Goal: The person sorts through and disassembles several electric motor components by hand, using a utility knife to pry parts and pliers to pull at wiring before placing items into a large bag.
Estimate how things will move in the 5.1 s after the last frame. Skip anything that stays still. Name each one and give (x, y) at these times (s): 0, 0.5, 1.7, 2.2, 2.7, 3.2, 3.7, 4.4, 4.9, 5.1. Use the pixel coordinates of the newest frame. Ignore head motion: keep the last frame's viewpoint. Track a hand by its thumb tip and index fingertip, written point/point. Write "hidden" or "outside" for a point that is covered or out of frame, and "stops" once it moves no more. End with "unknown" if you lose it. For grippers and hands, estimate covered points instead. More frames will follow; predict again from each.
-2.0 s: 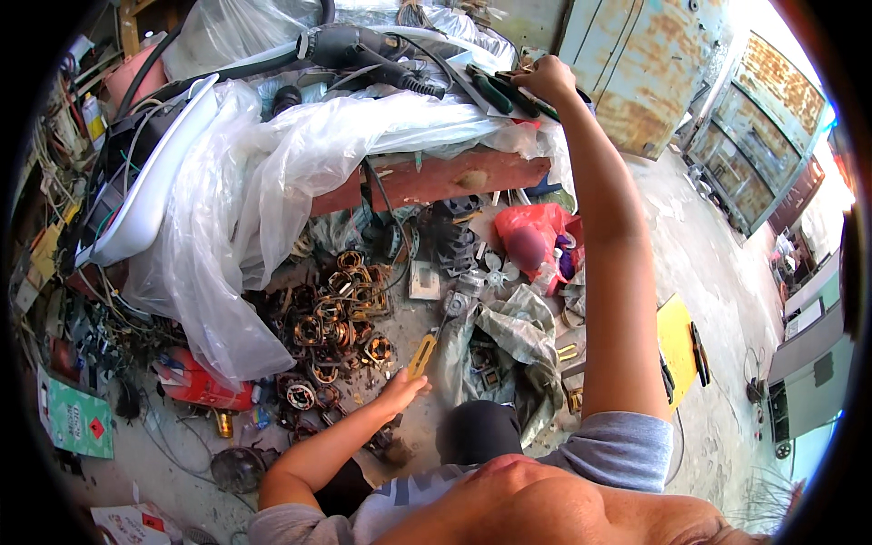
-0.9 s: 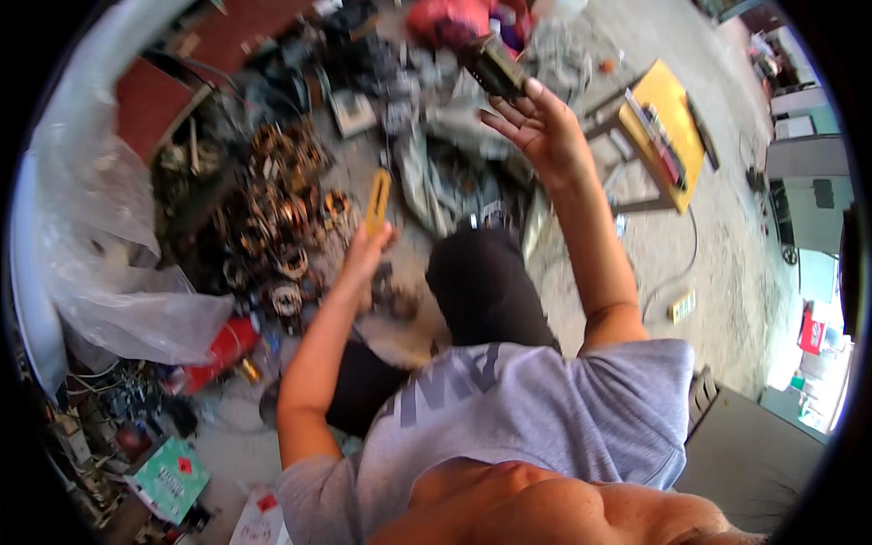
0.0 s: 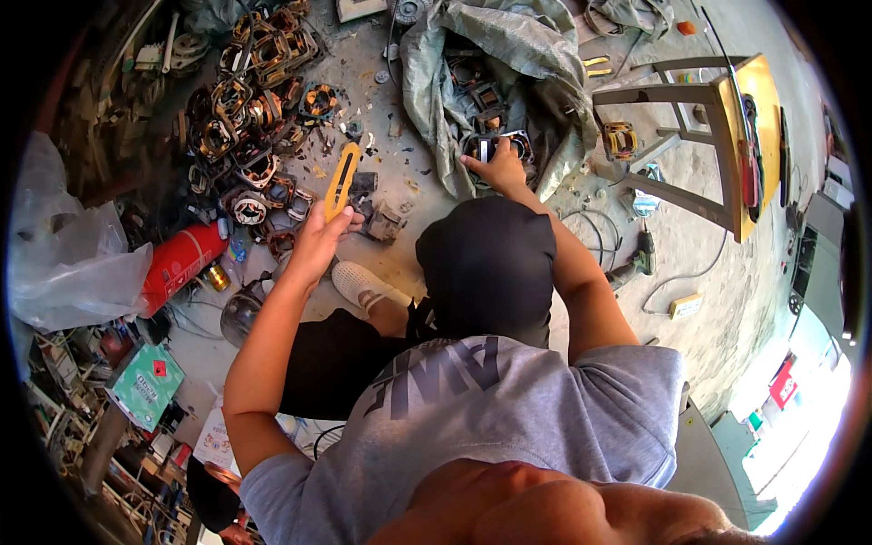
yellow utility knife: (342, 181) (364, 205) (431, 152) (435, 143) (425, 122) (398, 138) stops
dark square motor stator: (488, 149) (508, 126) (505, 104) stops
dark stator with copper coils: (320, 101) (320, 101) (320, 101) (330, 113) (340, 144) (382, 152) stops
left hand: (348, 208)/(349, 204) (372, 228)/(370, 227) (313, 96)/(302, 76) (330, 112)/(337, 97) (344, 154)/(339, 120) (351, 144)/(370, 122) (375, 146)/(375, 128) (376, 151)/(374, 131) stops
right hand: (465, 161)/(503, 139) (495, 138)/(520, 114) (425, 156)/(417, 158) (429, 135)/(417, 141) (416, 123)/(417, 116) (398, 142)/(400, 132) stops

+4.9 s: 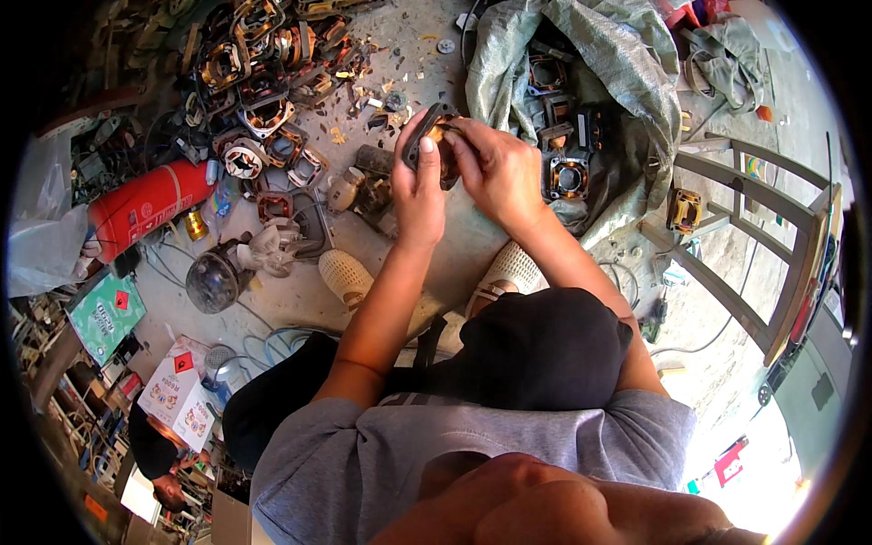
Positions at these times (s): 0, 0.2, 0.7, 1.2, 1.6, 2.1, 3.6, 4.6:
yellow utility knife: (454, 131) (455, 131) (464, 132) (472, 134) (478, 135) (485, 138) (506, 150) (515, 150)
silver stator with copper coils: hidden hidden hidden hidden hidden hidden (380, 70) (578, 74)
bluish square stator: hidden hidden hidden hidden hidden hidden (325, 30) (336, 12)
left hand: (423, 140)/(425, 113) (422, 139)/(424, 114) (419, 143)/(420, 115) (422, 139)/(423, 112) (406, 134)/(420, 110) (473, 133)/(498, 132) (342, 66)/(374, 51) (371, 5)/outside
right hand: (455, 138)/(460, 132) (454, 138)/(457, 128) (451, 147)/(450, 133) (457, 138)/(460, 125) (467, 131)/(461, 131) (472, 140)/(471, 131) (499, 129)/(489, 126) (512, 136)/(498, 129)

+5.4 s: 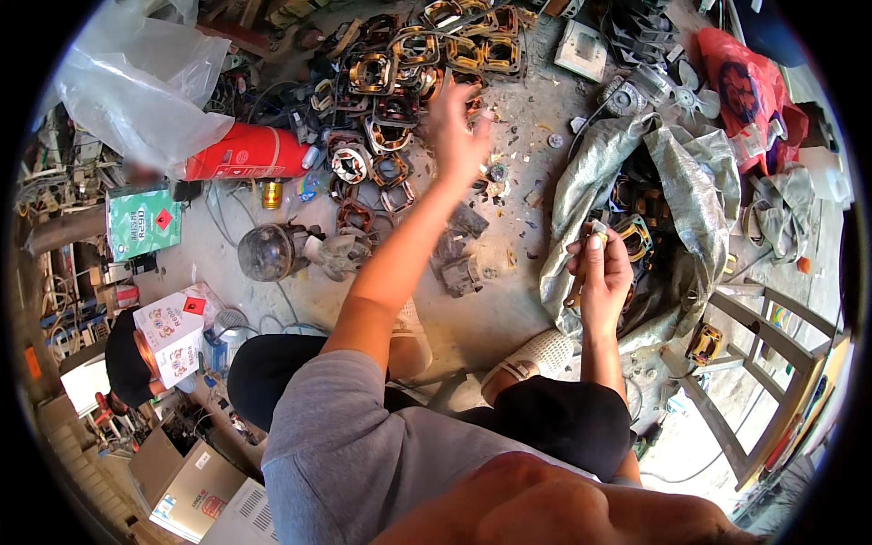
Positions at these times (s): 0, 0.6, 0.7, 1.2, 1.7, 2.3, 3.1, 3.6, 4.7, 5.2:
yellow utility knife: (594, 245) (585, 248) (590, 245) (618, 247) (578, 232) (579, 291) (544, 288) (534, 288) stops
copper-wound stator with lead wire: (396, 109) (387, 80) (420, 92) (558, 204) (543, 236) (535, 209) (564, 141) (586, 94) (446, 62) (350, 68)
black-handled pliers: hidden hidden hidden hidden hidden hidden hidden hidden (793, 161) (459, 159)
short gray wire: hidden hidden hidden (603, 197) hidden hidden (606, 195) (608, 175) (454, 240) (387, 177)
left hand: (489, 114)/(468, 90) (407, 94)/(368, 61) (436, 110)/(403, 72) (556, 224)/(551, 173) (532, 225)/(550, 219) (539, 227)/(545, 180) (571, 160)/(557, 80) (591, 133)/(578, 39) (388, 31)/(487, 37) (319, 34)/(373, 24)
right hand: (593, 238)/(585, 228) (582, 239)/(575, 230) (586, 241)/(581, 230) (606, 232)/(629, 213) (587, 245)/(591, 227) (583, 252)/(569, 259) (574, 307)/(591, 289) unknown

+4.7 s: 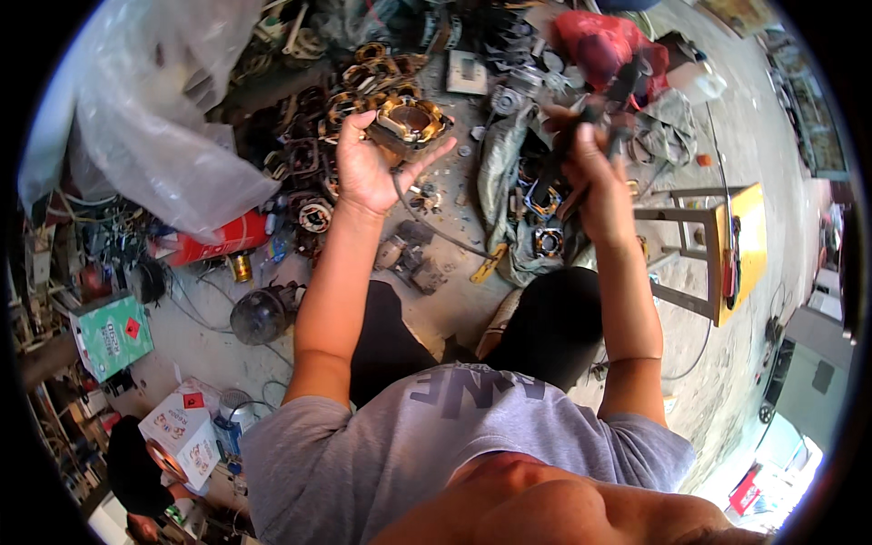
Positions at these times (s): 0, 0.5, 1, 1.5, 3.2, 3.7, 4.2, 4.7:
copper-wound stator with lead wire: (409, 124) (342, 136) (340, 144) (347, 138) (334, 123) (339, 129) (313, 130) (323, 135)
black-handled pliers: (599, 116) (421, 181) (412, 177) (421, 184) (418, 201) (411, 208) (422, 176) (422, 165)
short gray wire: (436, 229) (355, 203) (363, 211) hidden hidden hidden hidden hidden
left hand: (368, 109)/(420, 98) (304, 114)/(335, 100) (310, 119)/(336, 107) (360, 118)/(350, 106) (331, 117)/(329, 83) (349, 130)/(341, 90) (279, 117)/(303, 104) (292, 113)/(314, 108)
right hand: (580, 124)/(552, 114) (433, 209)/(432, 170) (450, 196)/(434, 149) (464, 198)/(449, 171) (426, 224)/(412, 211) (410, 228)/(403, 220) (412, 192)/(399, 193) (423, 198)/(419, 173)

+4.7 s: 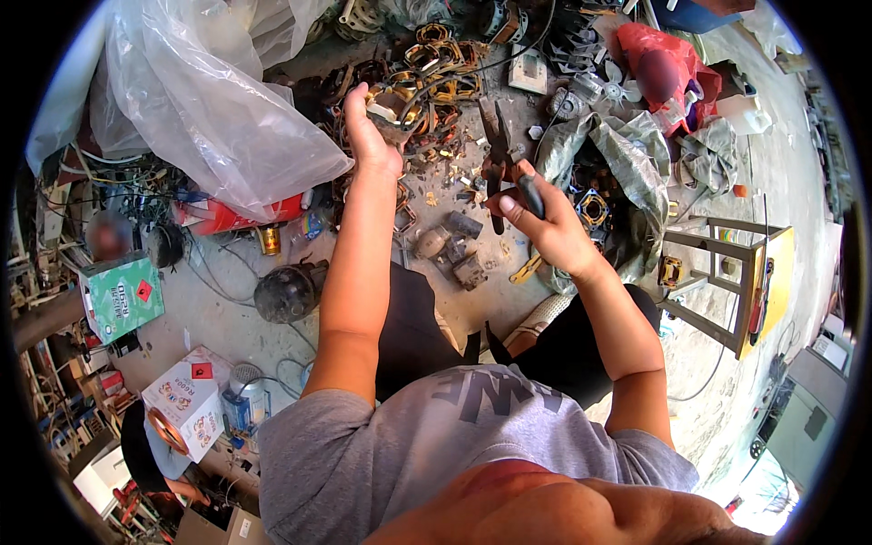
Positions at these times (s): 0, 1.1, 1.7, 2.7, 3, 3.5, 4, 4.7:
copper-wound stator with lead wire: (390, 113) (389, 110) (395, 115) (517, 205) (575, 202) hidden hidden hidden
black-handled pliers: (504, 163) (621, 129) (488, 270) (625, 182) (671, 140) (685, 160) (589, 224) (527, 279)
left hand: (359, 84)/(382, 83) (358, 85)/(386, 80) (351, 84)/(404, 65) (512, 185)/(512, 194) (580, 175)/(575, 190) (551, 193)/(533, 198) (521, 164)/(505, 162) (571, 162)/(568, 159)
right hand: (503, 199)/(496, 170) (598, 135)/(591, 138) (522, 283)/(516, 276) (616, 156)/(609, 156) (683, 131)/(677, 125) (677, 157)/(674, 154) (587, 238)/(587, 227) (532, 297)/(537, 280)

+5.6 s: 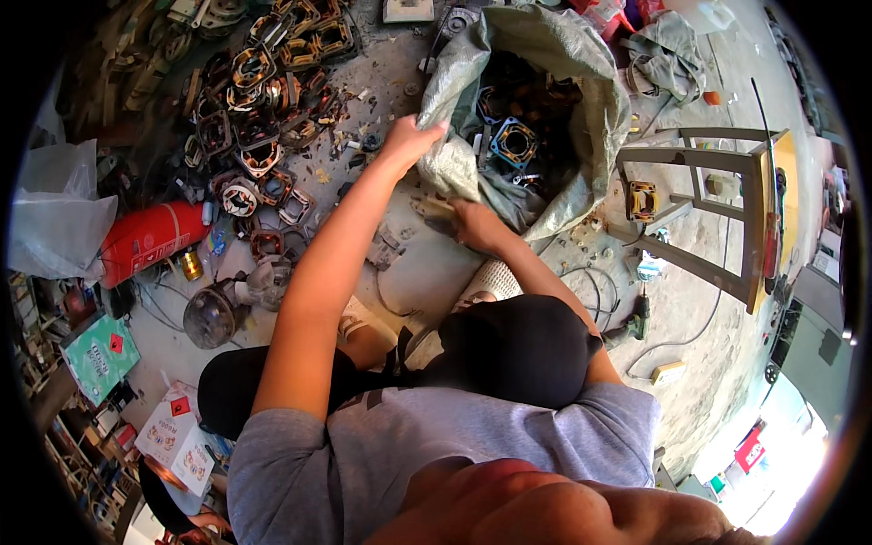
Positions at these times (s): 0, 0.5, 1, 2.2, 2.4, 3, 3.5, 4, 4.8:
yellow utility knife: (440, 206) (534, 107) (500, 110) (602, 137) (591, 143) (550, 153) (523, 138) (522, 145) (520, 131)
large gray-green woven sack: (526, 120) (505, 140) (515, 135) stops
gray stator with white insulation: hidden hidden hidden hidden hidden (330, 40) (417, 110) (429, 128) (458, 148)
left hand: (459, 120)/(439, 121) (387, 129)/(402, 126) (383, 96)/(366, 75) (367, 25)/(336, 12) (298, 30)/(254, 11) (342, 63)/(308, 27) (372, 111)/(435, 99) (405, 132)/(443, 118) (434, 146)/(456, 139)
right hand: (458, 227)/(452, 209) (546, 125)/(545, 109) (506, 126)/(507, 103) (582, 137)/(580, 133) (571, 145)/(568, 144) (533, 166)/(535, 160) (520, 149)/(506, 147) (512, 154)/(501, 150) (491, 144)/(489, 141)

